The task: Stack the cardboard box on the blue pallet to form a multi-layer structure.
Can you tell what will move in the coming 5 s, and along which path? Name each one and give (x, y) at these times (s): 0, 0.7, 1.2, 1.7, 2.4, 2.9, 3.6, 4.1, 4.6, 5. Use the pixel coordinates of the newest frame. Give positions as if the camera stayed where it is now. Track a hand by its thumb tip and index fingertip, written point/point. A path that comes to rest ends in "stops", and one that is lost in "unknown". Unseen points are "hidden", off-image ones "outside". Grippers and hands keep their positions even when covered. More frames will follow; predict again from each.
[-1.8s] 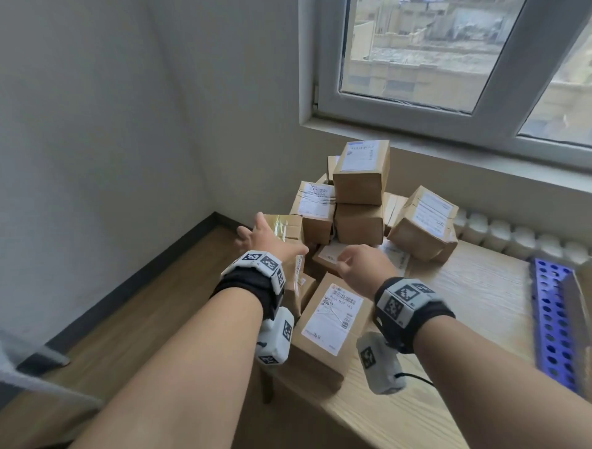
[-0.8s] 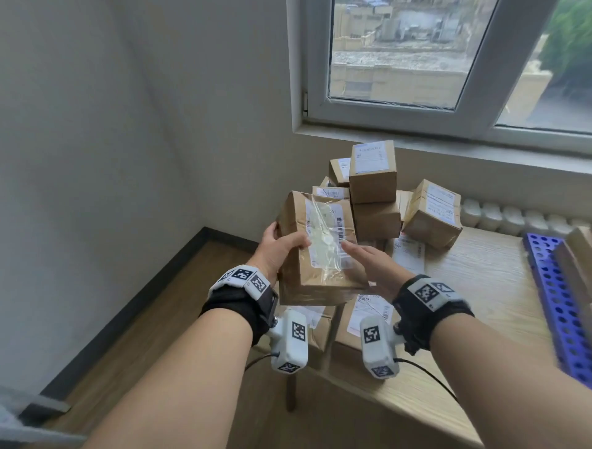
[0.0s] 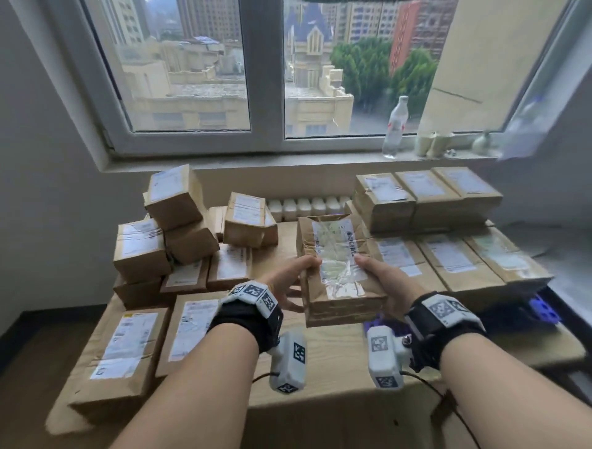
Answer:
cardboard box with shiny tape over its label: (339, 267) (420, 242) (411, 243) (407, 244) (407, 245) (396, 242) stops
cardboard box with yellow-marked label: (122, 356) (122, 356) (122, 356) (122, 356) (122, 356) (122, 356) (122, 356) (122, 356) (134, 349) (131, 336)
left hand: (321, 265)/(318, 274) (406, 237)/(403, 248) (399, 237)/(394, 248) (381, 189)/(369, 199) (385, 217)/(382, 225) (355, 218)/(349, 224) (179, 291)/(191, 288) (114, 326)/(104, 322) (109, 339)/(108, 347) (123, 311)/(119, 326)
right hand: (352, 260)/(345, 269) (432, 233)/(425, 247) (422, 235)/(419, 249) (423, 196)/(419, 201) (416, 212)/(421, 217) (392, 206)/(392, 212) (236, 282)/(238, 286) (172, 319)/(172, 322) (147, 329)/(159, 330) (110, 322)/(109, 329)

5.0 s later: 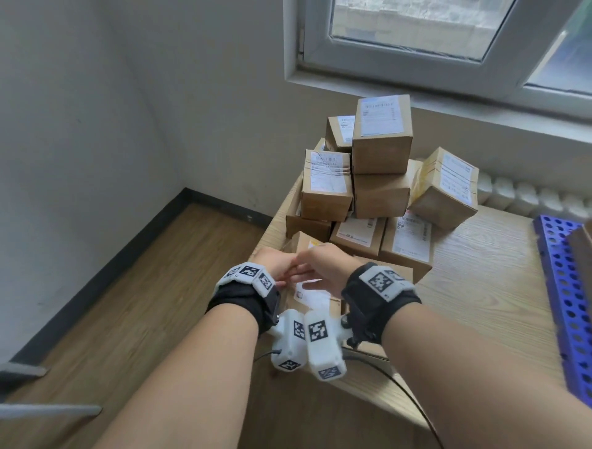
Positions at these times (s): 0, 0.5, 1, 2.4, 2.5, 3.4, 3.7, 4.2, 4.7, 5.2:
cardboard box with yellow-marked label: (307, 282) (309, 287) (303, 286) outside outside outside outside outside outside outside
left hand: (308, 255)/(298, 266) (299, 267)/(288, 279) (298, 270)/(287, 279) outside outside outside outside outside outside outside
right hand: (298, 262)/(292, 267) (334, 262)/(331, 266) (325, 284)/(327, 284) outside outside outside outside outside outside outside

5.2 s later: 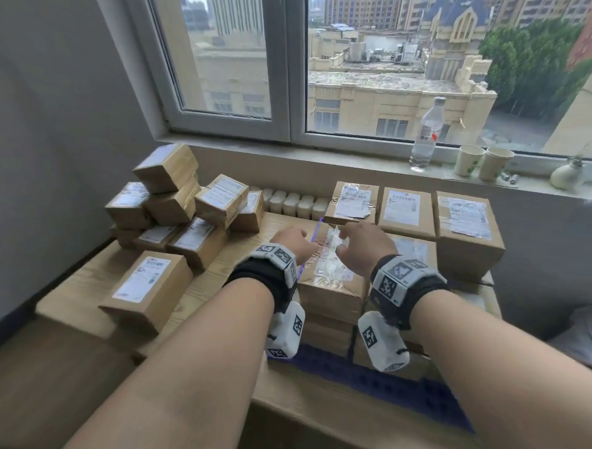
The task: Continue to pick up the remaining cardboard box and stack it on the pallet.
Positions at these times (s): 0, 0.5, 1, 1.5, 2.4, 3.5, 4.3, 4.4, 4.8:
cardboard box with creased barcode label: (148, 289) (148, 289) (148, 289) (155, 290) (148, 295) (210, 297) (427, 332) (455, 323) (527, 275)
left hand: (316, 244)/(309, 242) (182, 252)/(186, 243) (123, 264)/(126, 258) (144, 257)/(136, 260) (147, 258)/(147, 275) (210, 257)/(226, 267) (410, 277)/(412, 295) (431, 269)/(435, 286) (465, 218)/(457, 241)
right hand: (339, 242)/(340, 236) (206, 257)/(212, 251) (160, 270)/(169, 268) (172, 264)/(186, 273) (171, 258)/(167, 280) (204, 299)/(249, 295) (457, 356)/(466, 340) (480, 343)/(495, 333) (559, 294)/(537, 299)

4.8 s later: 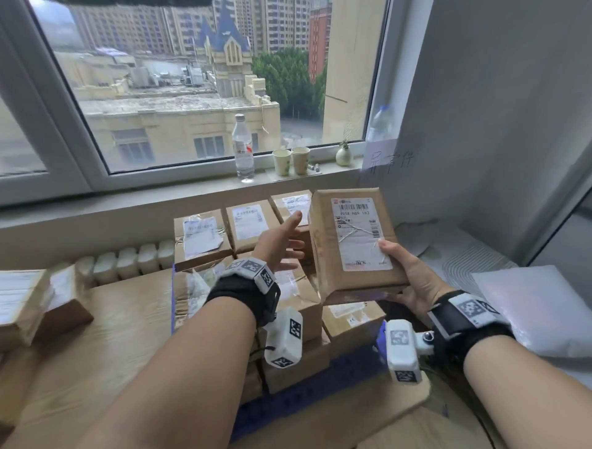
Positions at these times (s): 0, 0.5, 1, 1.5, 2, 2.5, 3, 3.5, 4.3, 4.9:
cardboard box with creased barcode label: (357, 243) (343, 272) (334, 272) (334, 270) (328, 259) stops
left hand: (301, 216)/(304, 236) (288, 259)/(283, 252) (288, 263)/(283, 252) (286, 261)/(283, 251) (263, 255)/(267, 252) (167, 320)/(181, 313) outside outside outside outside
right hand: (378, 246)/(369, 255) (356, 263)/(354, 274) (345, 265)/(347, 273) (340, 257)/(347, 264) (315, 233)/(313, 231) (219, 293)/(216, 292) (9, 398)/outside outside outside outside

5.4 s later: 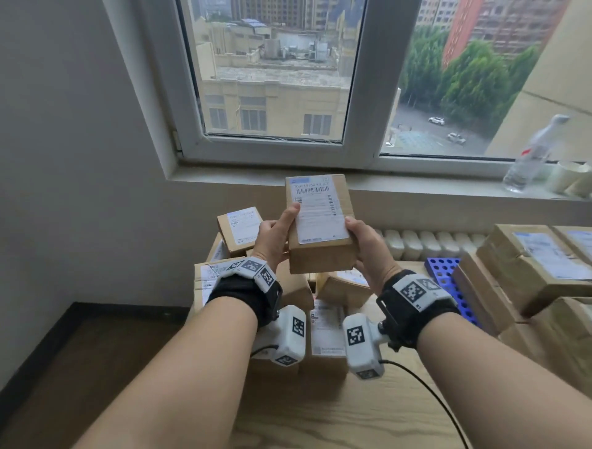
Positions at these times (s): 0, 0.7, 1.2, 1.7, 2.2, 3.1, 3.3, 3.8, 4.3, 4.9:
small cardboard box with blue-marked label: (320, 220) (586, 265) outside (585, 234) (568, 238) (565, 230) stops
small cardboard box with plain sides: (291, 285) (291, 285) (291, 285) (291, 285) (291, 285) (291, 285) (291, 285) (291, 285) (291, 285) (279, 276)
left hand: (304, 200)/(296, 221) (566, 241)/(570, 258) outside (583, 207)/(563, 231) (559, 213)/(541, 235) (554, 264)/(521, 245) (508, 282)/(487, 266) (341, 272)/(331, 259) (259, 272)/(250, 262) (254, 274)/(250, 265)
right hand: (343, 217)/(332, 227) outside outside outside outside/(584, 244) outside/(591, 252) (563, 270)/(539, 271) (390, 268)/(374, 260) (300, 270)/(302, 252) (286, 270)/(301, 278)

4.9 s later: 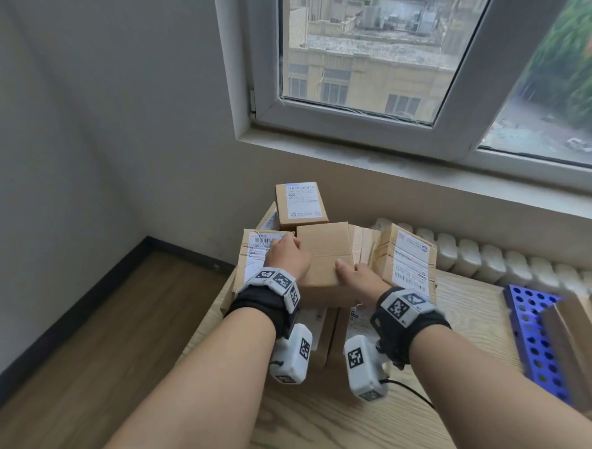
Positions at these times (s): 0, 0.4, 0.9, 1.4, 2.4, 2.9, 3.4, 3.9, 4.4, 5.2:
small cardboard box with plain sides: (326, 262) (326, 264) (342, 249) (460, 268) outside hidden outside outside outside outside
left hand: (300, 252)/(298, 242) (299, 252)/(299, 240) (303, 237)/(308, 211) (414, 320)/(430, 204) unknown
right hand: (335, 258)/(349, 270) (332, 258)/(350, 270) (355, 238)/(357, 262) (503, 233)/(495, 268) unknown

